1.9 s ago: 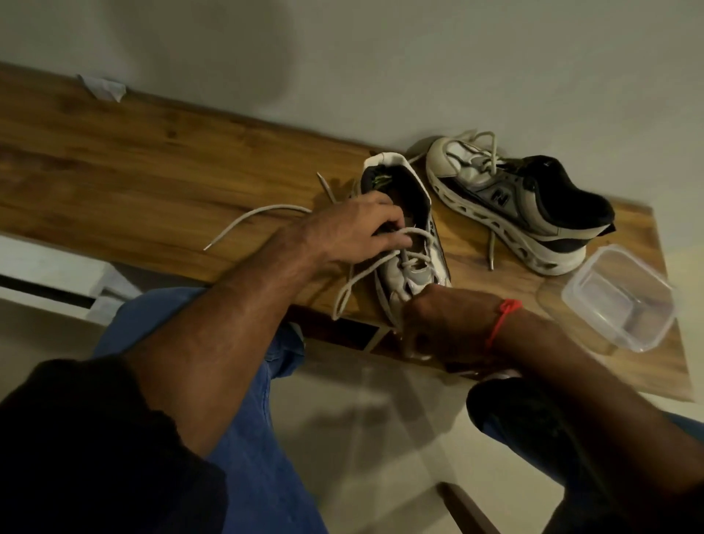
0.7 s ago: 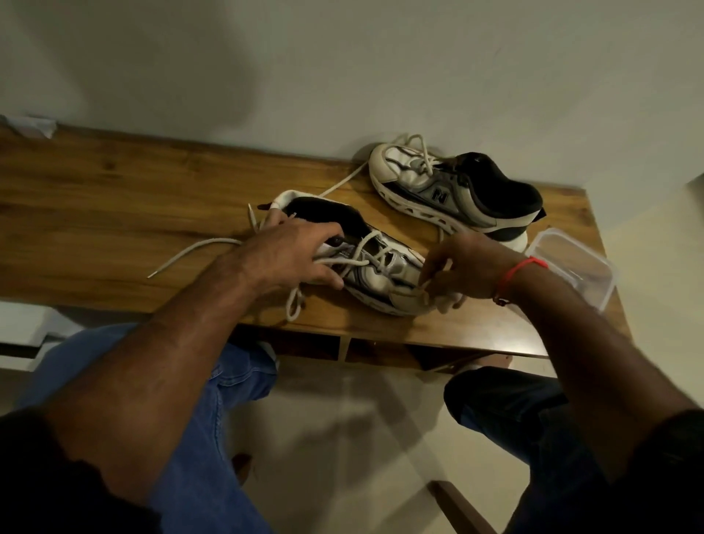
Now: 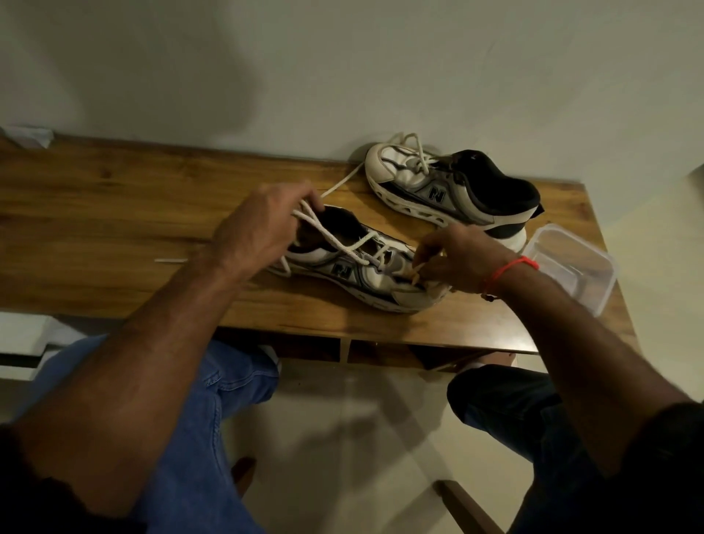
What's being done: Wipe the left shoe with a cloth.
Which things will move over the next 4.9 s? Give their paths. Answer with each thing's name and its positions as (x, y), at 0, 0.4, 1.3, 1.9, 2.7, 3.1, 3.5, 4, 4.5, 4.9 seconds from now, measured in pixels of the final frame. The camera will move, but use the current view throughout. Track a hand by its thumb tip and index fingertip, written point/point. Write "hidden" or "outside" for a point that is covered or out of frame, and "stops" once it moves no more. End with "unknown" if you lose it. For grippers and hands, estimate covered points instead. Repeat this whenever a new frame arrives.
white and black sneaker: (352, 262) (352, 262) (356, 262) (350, 259) (361, 268) (343, 257) (357, 235) (350, 230) (355, 263) (353, 263)
small crumpled beige cloth: (422, 280) (422, 277) (407, 292) (427, 264) (443, 232) (423, 221) hidden hidden hidden hidden
white shoelace: (324, 231) (279, 226) (306, 290) stops
left hand: (290, 209)/(320, 203) (235, 209)/(241, 141) (350, 270)/(332, 240) (318, 235)/(312, 243) (358, 263)/(353, 254) (338, 215)/(336, 216) (336, 193)/(332, 239) (336, 181)/(346, 216) (353, 192)/(375, 221) (346, 186)/(364, 229)
right hand: (420, 267)/(413, 260) (420, 267)/(412, 259) (409, 287)/(400, 279) (431, 255)/(424, 248) (456, 224)/(446, 218) (434, 218)/(428, 210) (328, 278)/(322, 257) (339, 257)/(333, 246) (372, 225)/(363, 214) (365, 229)/(355, 219)

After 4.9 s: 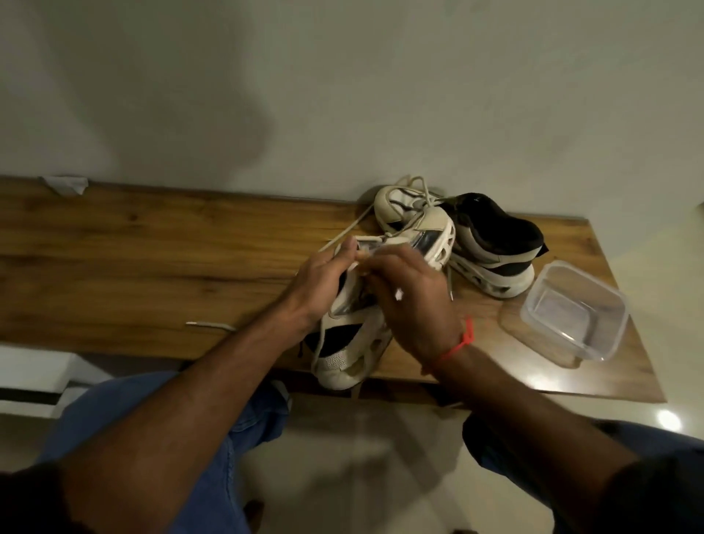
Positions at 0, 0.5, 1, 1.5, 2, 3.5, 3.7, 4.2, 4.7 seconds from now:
white and black sneaker: (363, 303) (340, 281) (364, 281) (359, 286) (362, 286) (366, 290) (363, 290) (325, 267) (331, 280)
small crumpled beige cloth: hidden (351, 281) (392, 285) (402, 282) (401, 275) (409, 296) (408, 294) (399, 306) (389, 290)
white shoelace: (319, 347) (319, 347) (352, 284) (279, 263) (246, 238) stops
left hand: (356, 232)/(374, 271) (326, 218)/(336, 250) (356, 302)/(368, 293) (271, 232)/(260, 229) (394, 340)/(377, 323) (376, 287)/(371, 286) (346, 262)/(326, 265) (300, 264)/(292, 238) (323, 273)/(326, 233)
right hand: (374, 272)/(365, 262) (364, 280)/(355, 275) (391, 282)/(385, 278) (402, 280)/(394, 276) (398, 276)/(396, 264) (410, 280)/(403, 281) (407, 278)/(402, 277) (394, 285)/(390, 284) (390, 283)/(385, 275)

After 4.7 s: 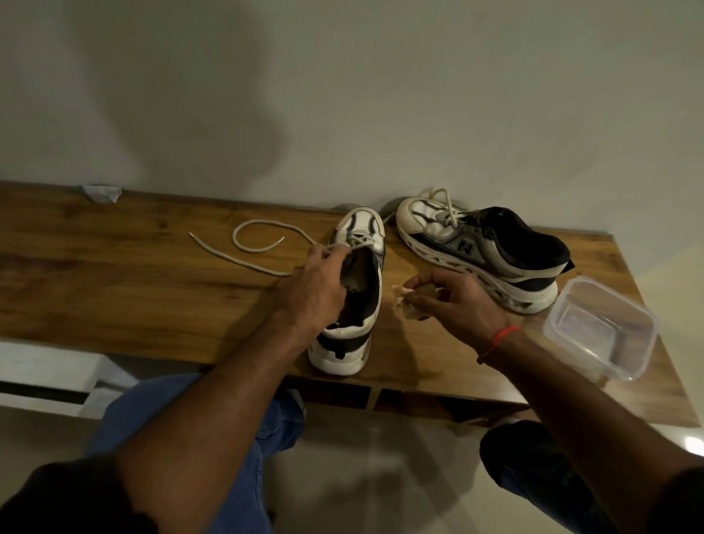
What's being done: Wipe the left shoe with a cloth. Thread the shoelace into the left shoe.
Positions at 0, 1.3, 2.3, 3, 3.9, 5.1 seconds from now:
white and black sneaker: (352, 290) (357, 331) (362, 330) (358, 322) (363, 308) (363, 308)
small crumpled beige cloth: (411, 301) (411, 335) (414, 277) (437, 292) (412, 277) (612, 332)
left hand: (346, 283)/(349, 243) (331, 287)/(353, 272) (334, 291)/(356, 272) (333, 289)/(339, 281) (406, 267)/(402, 255) (441, 243)/(452, 238)
right hand: (413, 294)/(407, 286) (406, 333)/(397, 330) (428, 277)/(421, 272) (447, 281)/(434, 281) (424, 266)/(414, 259) (607, 252)/(596, 240)

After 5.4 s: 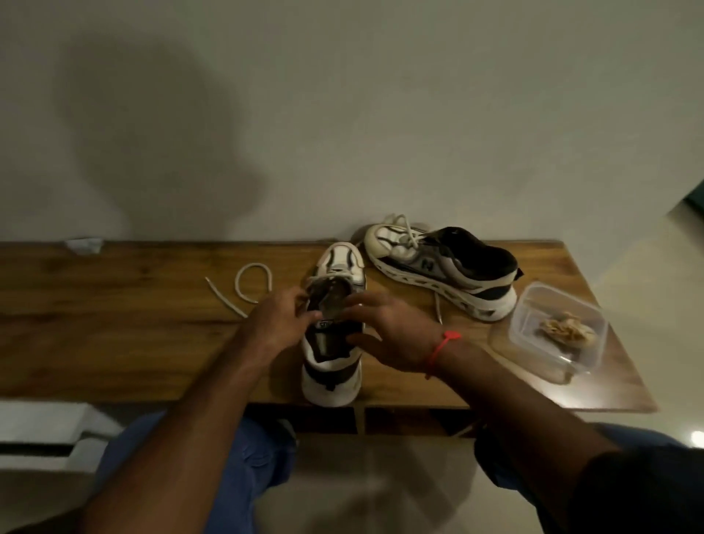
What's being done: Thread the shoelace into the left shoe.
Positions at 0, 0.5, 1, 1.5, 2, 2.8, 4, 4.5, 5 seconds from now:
white and black sneaker: (333, 325) (369, 358) (367, 356) (369, 351) stops
white shoelace: (248, 288) (248, 288) (279, 298) (384, 262) (377, 299) (378, 155) outside (383, 104) (362, 307)
left hand: (316, 307)/(308, 293) (344, 320)/(341, 335) (344, 307)/(340, 293) (329, 290)/(319, 289) (342, 297)/(319, 281) outside outside outside (299, 262)/(300, 262)
right hand: (349, 336)/(333, 313) (369, 346)/(379, 356) (363, 312)/(366, 311) (461, 222)/(464, 207) (410, 279)/(409, 241) outside unknown

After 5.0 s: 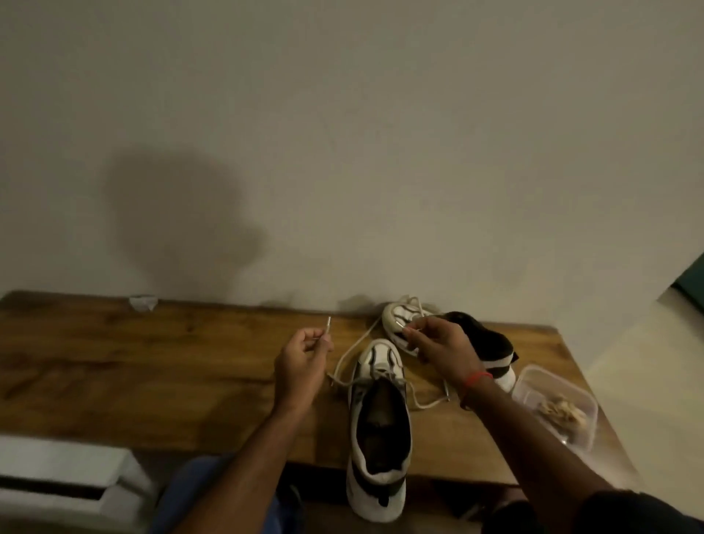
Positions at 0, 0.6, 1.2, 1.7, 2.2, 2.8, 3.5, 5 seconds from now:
white and black sneaker: (378, 429) (375, 388) (375, 393) (378, 396) (379, 401) (375, 406) (373, 416) (375, 423)
white shoelace: (380, 380) (338, 365) (366, 381) (370, 382) (371, 381) (361, 379) (364, 386) (335, 386)
left hand: (327, 338)/(328, 338) (381, 386)/(371, 384) (357, 377)/(363, 380) (360, 381)/(366, 382) (360, 380)/(363, 382) (352, 361)/(355, 363) (379, 396)/(385, 388) (329, 335)/(338, 346)
right hand: (405, 331)/(406, 338) (386, 372)/(383, 371) (372, 387)/(374, 384) (371, 386)/(373, 383) (371, 385)/(371, 384) (360, 394)/(376, 377) (375, 410)/(376, 377) (372, 408)/(373, 385)

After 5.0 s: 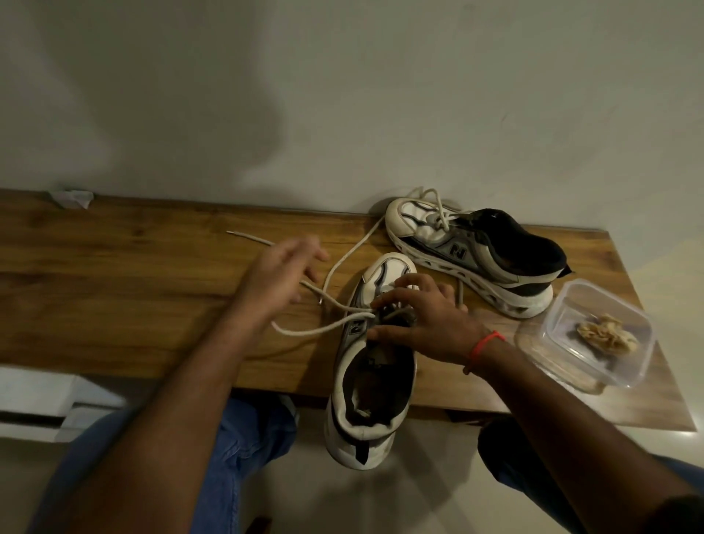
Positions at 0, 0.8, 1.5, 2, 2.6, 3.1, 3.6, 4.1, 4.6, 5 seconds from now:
white shoelace: (319, 308) (296, 296) (322, 305) (338, 296) (375, 294) (373, 288) (372, 289) (372, 296) (365, 289) (389, 295)
left hand: (308, 239)/(322, 254) (230, 210)/(247, 227) (330, 277)/(322, 288) (348, 228)/(357, 216) (371, 273)/(385, 280) (360, 314)/(359, 307) (350, 285)/(352, 304) (379, 283)/(385, 278) (338, 263)/(344, 265) (390, 294)/(398, 275)
right hand: (370, 336)/(372, 305) (369, 336)/(371, 306) (374, 310)/(376, 291) (432, 251)/(410, 269) (398, 284)/(393, 274) (420, 262)/(404, 277) (418, 272)/(404, 288) (386, 298)/(375, 286) (405, 280)/(402, 279) (400, 283)/(400, 286)

